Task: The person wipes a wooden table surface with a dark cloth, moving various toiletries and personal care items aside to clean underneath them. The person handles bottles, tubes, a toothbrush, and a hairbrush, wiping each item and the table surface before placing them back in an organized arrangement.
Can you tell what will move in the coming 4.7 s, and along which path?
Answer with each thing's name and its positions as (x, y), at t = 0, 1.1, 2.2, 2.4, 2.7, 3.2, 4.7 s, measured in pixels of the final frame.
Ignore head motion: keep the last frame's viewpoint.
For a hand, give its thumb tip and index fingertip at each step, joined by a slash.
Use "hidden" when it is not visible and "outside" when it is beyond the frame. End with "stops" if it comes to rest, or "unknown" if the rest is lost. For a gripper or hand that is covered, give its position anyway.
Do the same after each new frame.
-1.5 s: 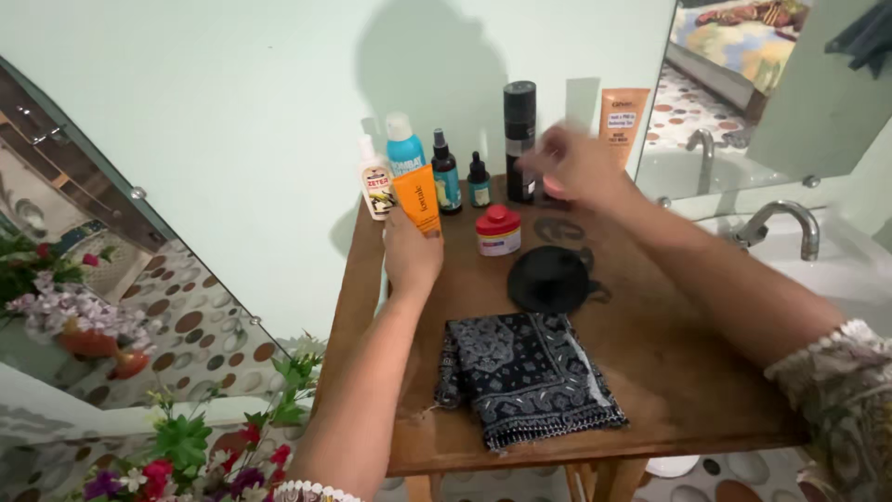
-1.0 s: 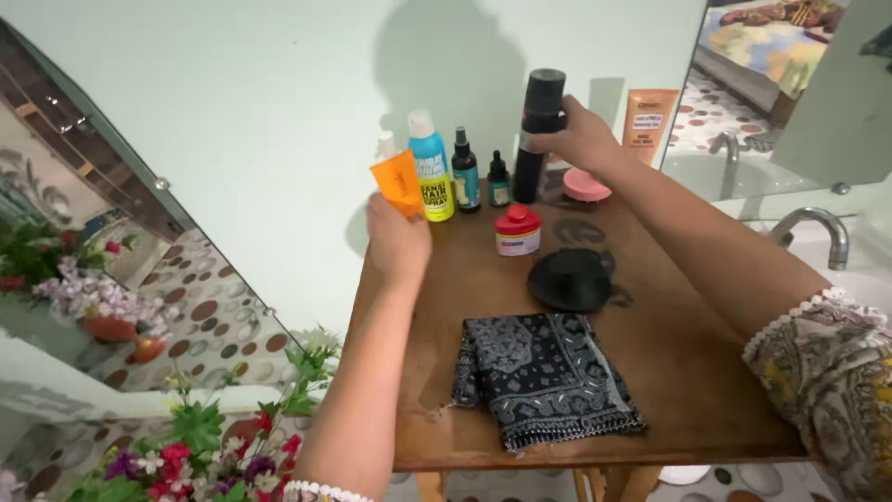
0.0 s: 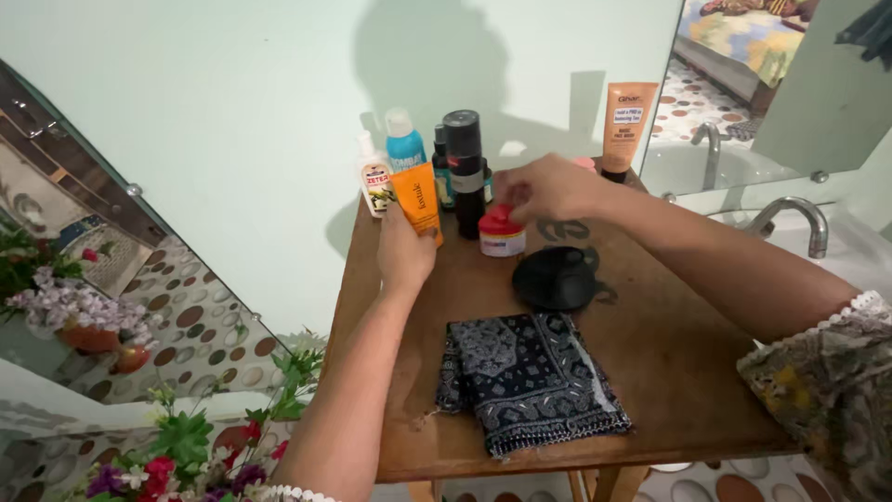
orange tube: (418, 201) (417, 201) (372, 182) (378, 188) (388, 197) (389, 186) (473, 169)
tall black spray can: (466, 173) (466, 173) (466, 173) (466, 173) (479, 157) (509, 143) (509, 143)
small red-capped jar: (502, 231) (534, 190) (538, 178) stops
small dark dropper bottle with teal label: (486, 185) (486, 185) (443, 250) (439, 251) (439, 251) (439, 251) (439, 228)
left hand: (432, 228)/(407, 210) (433, 230)/(407, 214) (392, 212)/(372, 199) (398, 215)/(380, 194) (407, 218)/(386, 195) (404, 217)/(381, 200) (452, 251)/(429, 222)
right hand: (519, 216)/(518, 197) (528, 167)/(532, 150) (437, 233)/(434, 219) (432, 196)/(441, 168) (463, 137)/(481, 94) (484, 116)/(523, 45) (463, 156)/(466, 132)

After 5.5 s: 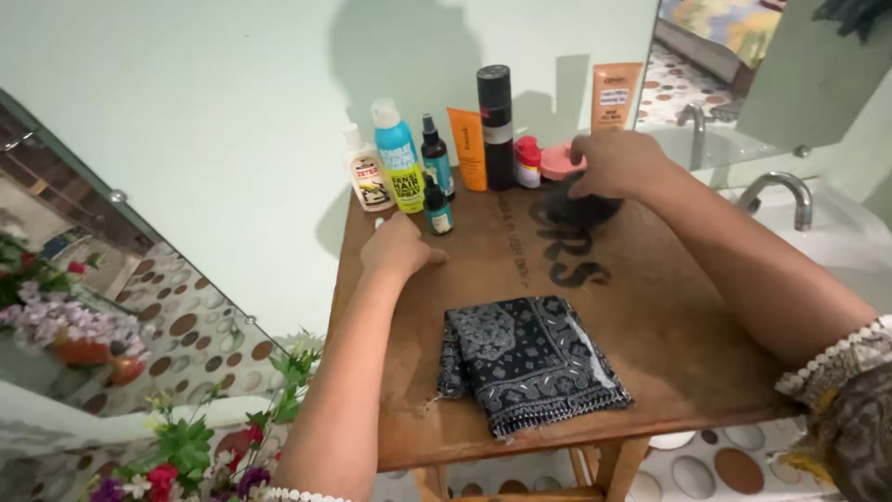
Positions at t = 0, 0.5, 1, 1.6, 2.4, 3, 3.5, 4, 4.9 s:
round black hairbrush: (584, 204) (582, 206) (607, 204) stops
light blue toothbrush: (379, 223) (384, 265) (620, 210) (665, 231) stops
black paisley cloth: (528, 361) (528, 361) (528, 361) (528, 361) (452, 319) (852, 367) outside (658, 333) (593, 307)
left hand: (445, 260)/(412, 234) (383, 276)/(379, 283) (635, 236)/(610, 225) (592, 278)/(571, 245) (523, 305)/(516, 279) (883, 318)/(829, 290) (870, 293)/(864, 263) (659, 250)/(679, 232) (730, 239)/(743, 241)
right hand: (576, 194)/(579, 160) (538, 192)/(551, 170) (652, 174)/(637, 196) (670, 232)/(674, 219) (657, 304)/(659, 291) outside outside (713, 307)/(684, 282) (769, 186)/(753, 192)

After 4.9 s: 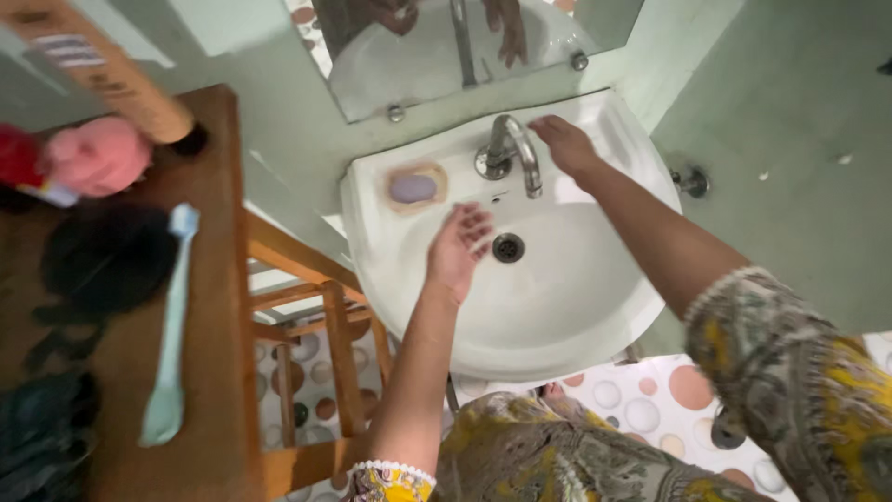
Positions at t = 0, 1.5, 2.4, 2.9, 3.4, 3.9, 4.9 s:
left hand: (456, 211)/(475, 212) (524, 234)/(516, 247) (429, 256)/(436, 257) (450, 287)/(442, 275) (462, 288)/(434, 256) stops
right hand: (540, 127)/(530, 130) (525, 212)/(510, 217) (511, 128)/(506, 151) (566, 261)/(566, 245) (561, 269)/(568, 234) (554, 279)/(564, 239) (555, 278)/(564, 240)

